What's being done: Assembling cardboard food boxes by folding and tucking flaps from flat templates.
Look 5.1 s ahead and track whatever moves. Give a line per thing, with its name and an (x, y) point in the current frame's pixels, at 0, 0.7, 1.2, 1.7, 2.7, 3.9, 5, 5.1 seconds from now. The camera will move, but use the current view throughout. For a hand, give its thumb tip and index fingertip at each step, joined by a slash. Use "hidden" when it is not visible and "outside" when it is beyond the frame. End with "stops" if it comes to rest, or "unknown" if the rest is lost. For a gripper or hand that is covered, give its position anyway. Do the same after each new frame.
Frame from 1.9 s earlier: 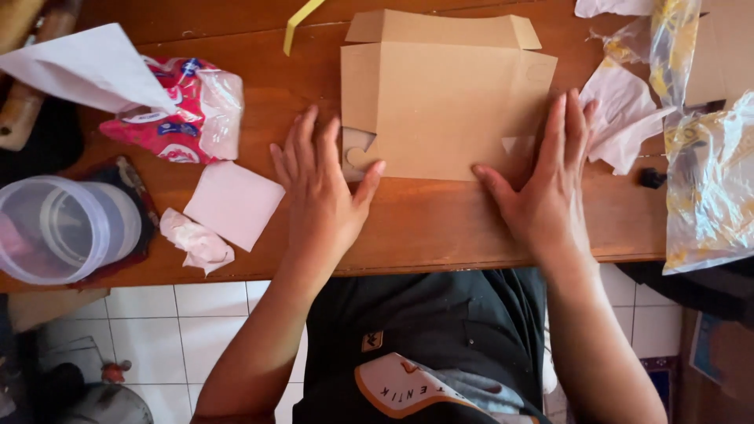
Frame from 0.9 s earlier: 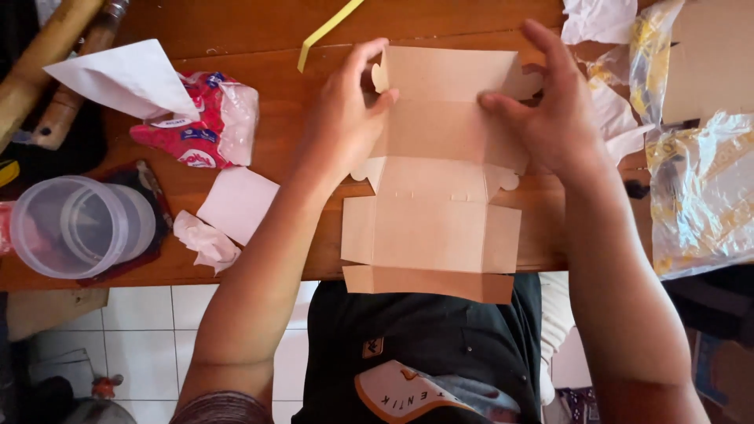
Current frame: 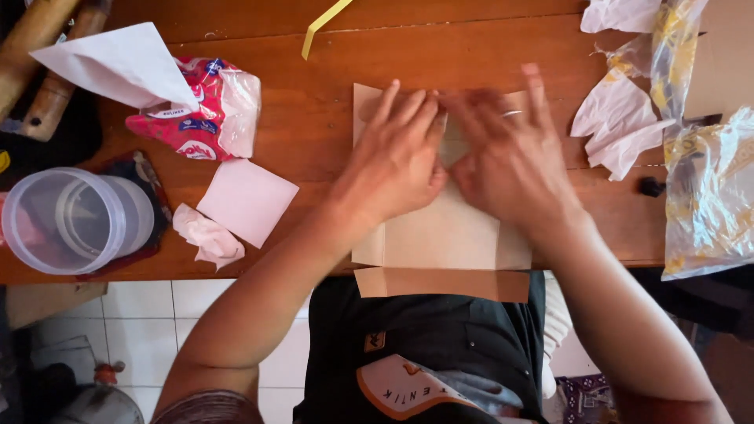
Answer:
brown cardboard food box template: (442, 198) (446, 191) (458, 140) (428, 94) (438, 44) (419, 59) (419, 55) (420, 53)
left hand: (433, 158)/(443, 106) (390, 135)/(368, 79) (414, 70)/outside (570, 120)/(538, 72) (497, 75)/(495, 75) (499, 77)/(493, 76) (501, 78)/(510, 59) (500, 75)/(507, 57)
right hand: (470, 157)/(454, 92) (562, 137)/(566, 71) (534, 51)/(549, 58) (562, 34)/(573, 49) (510, 80)/(531, 29) (508, 73)/(537, 30) (512, 78)/(545, 66) (515, 75)/(543, 55)

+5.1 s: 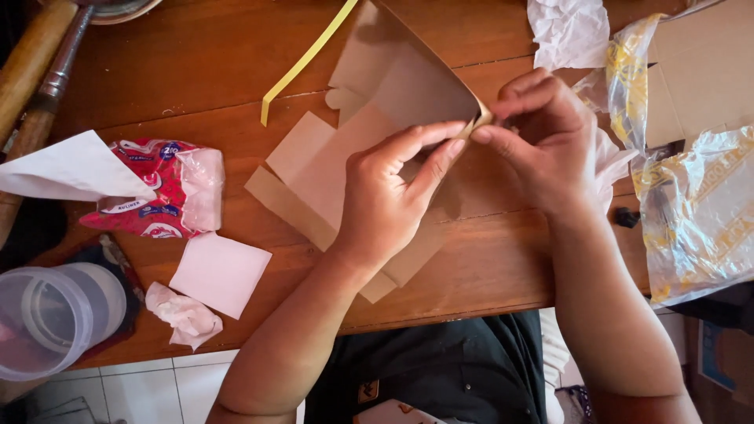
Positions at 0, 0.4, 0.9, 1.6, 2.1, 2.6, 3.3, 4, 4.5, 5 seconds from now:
brown cardboard food box template: (377, 124) (411, 121) (408, 110) (405, 113) (393, 103) (479, 89) (371, 111) (377, 105) (386, 122) (373, 158)
left hand: (456, 146)/(462, 128) (390, 132)/(376, 114) (454, 148)/(453, 146) (455, 151)/(457, 137) (459, 160)/(453, 172) (433, 168)/(447, 163) (416, 124)/(427, 97) (454, 151)/(426, 84) (450, 150)/(440, 142) (461, 159)/(463, 125)
right hand: (476, 133)/(500, 112) (478, 189)/(480, 133) (472, 145)/(491, 129) (476, 124)/(493, 111) (532, 97)/(517, 84) (593, 124)/(591, 28) (492, 204)/(466, 107) (505, 167)/(491, 152) (471, 171)/(489, 130) (474, 173)/(488, 120)

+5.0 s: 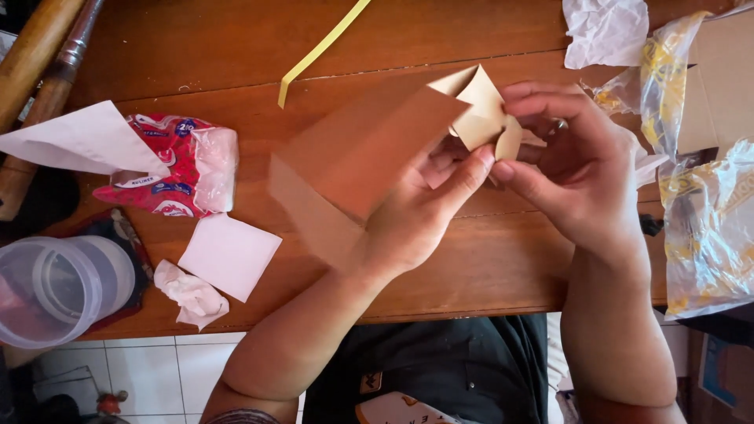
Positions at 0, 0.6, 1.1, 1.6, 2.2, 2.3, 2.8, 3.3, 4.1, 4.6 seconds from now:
brown cardboard food box template: (395, 147) (412, 138) (417, 123) (414, 71) (538, 87) (522, 93) (466, 101) (457, 117) (456, 111) (437, 87)
left hand: (489, 153)/(491, 118) (484, 141)/(491, 113) (486, 145)/(490, 126) (486, 153)/(487, 136) (462, 176)/(472, 171) (452, 170)/(463, 165) (469, 150)/(466, 162) (452, 141)/(448, 162) (459, 141)/(470, 130) (488, 166)/(491, 156)
right hand: (498, 169)/(518, 114) (512, 138)/(533, 132) (517, 132)/(541, 113) (528, 143)/(517, 132) (571, 93)/(622, 62) (547, 125)/(636, 97) (493, 167)/(498, 132) (497, 158)/(468, 155) (473, 163)/(485, 154) (523, 187)/(562, 117)

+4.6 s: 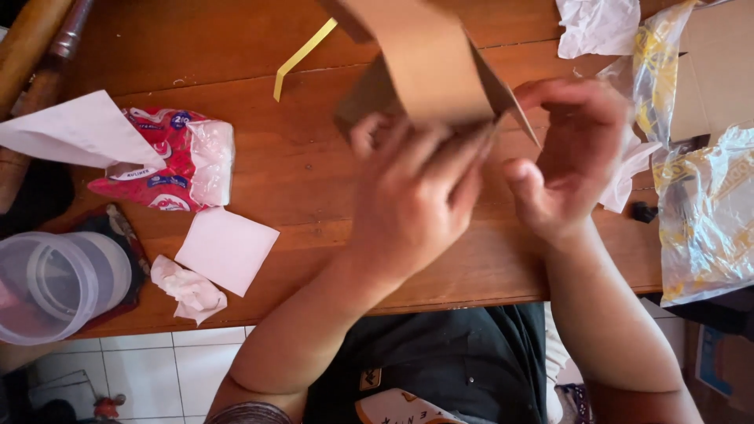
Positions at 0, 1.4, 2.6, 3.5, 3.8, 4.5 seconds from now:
brown cardboard food box template: (430, 71) (476, 136) (453, 58) (440, 93) (433, 88) (477, 101)
left hand: (482, 150)/(485, 140) (398, 150)/(402, 113) (434, 127)/(412, 106) (397, 103)/(406, 115) (369, 106)/(385, 106) (483, 113)/(490, 94)
right hand: (517, 169)/(555, 99) (563, 101)/(534, 99) (504, 81)/(525, 79) (483, 96)/(499, 114) (595, 93)/(582, 37) (562, 73)/(572, 47)

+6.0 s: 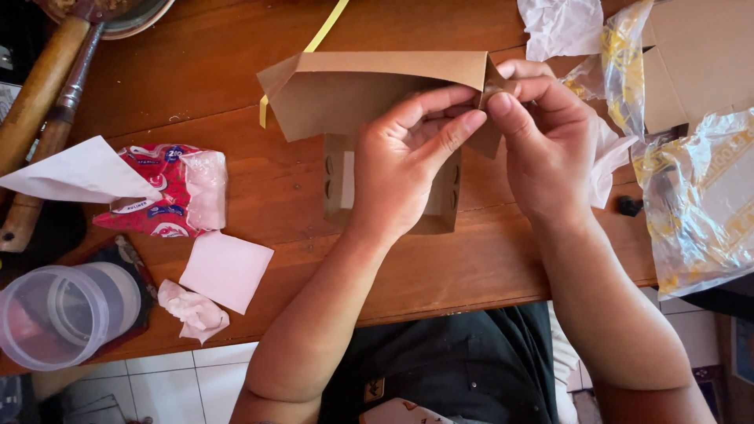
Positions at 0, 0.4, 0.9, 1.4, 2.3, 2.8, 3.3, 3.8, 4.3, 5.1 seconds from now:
brown cardboard food box template: (377, 118) (373, 115) (368, 110) (367, 103) (468, 169) (478, 183) (483, 143) (464, 130) (481, 131) (482, 127)
left hand: (478, 121)/(471, 94) (473, 120)/(467, 92) (479, 121)/(469, 105) (460, 109)/(461, 94) (460, 105)/(474, 80) (470, 116)/(481, 100) (392, 91)/(396, 62) (382, 91)/(381, 81) (420, 90)/(424, 79) (437, 102)/(438, 93)
right hand: (498, 101)/(502, 100) (505, 103)/(513, 90) (497, 104)/(493, 99) (468, 109)/(474, 99) (516, 91)/(514, 72) (531, 92)/(528, 116) (596, 61)/(592, 92) (574, 79)/(624, 45) (496, 58)/(525, 50) (470, 102)/(482, 90)

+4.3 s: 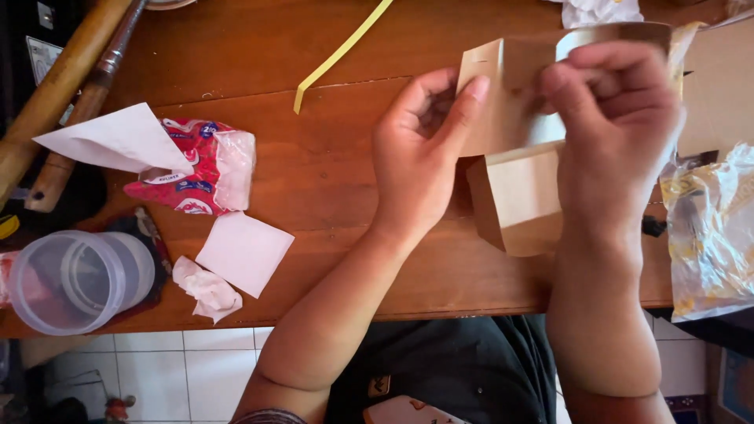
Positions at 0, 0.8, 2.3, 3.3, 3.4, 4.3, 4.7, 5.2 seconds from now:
brown cardboard food box template: (528, 135) (533, 131) (531, 128) (546, 114) (548, 108) (506, 127) (457, 205) (461, 187)
left hand: (476, 88)/(476, 78) (497, 101)/(496, 93) (497, 102)/(497, 89) (496, 100)/(486, 86) (511, 105)/(478, 54) (414, 89)/(399, 38) (396, 121)/(396, 102) (383, 149)/(398, 110)
right hand: (550, 64)/(581, 59) (520, 106)/(532, 95) (526, 106)/(534, 94) (504, 95)/(520, 96) (500, 99)/(514, 99) (449, 139)/(437, 105) (535, 136)/(534, 92) (549, 129)/(544, 83)

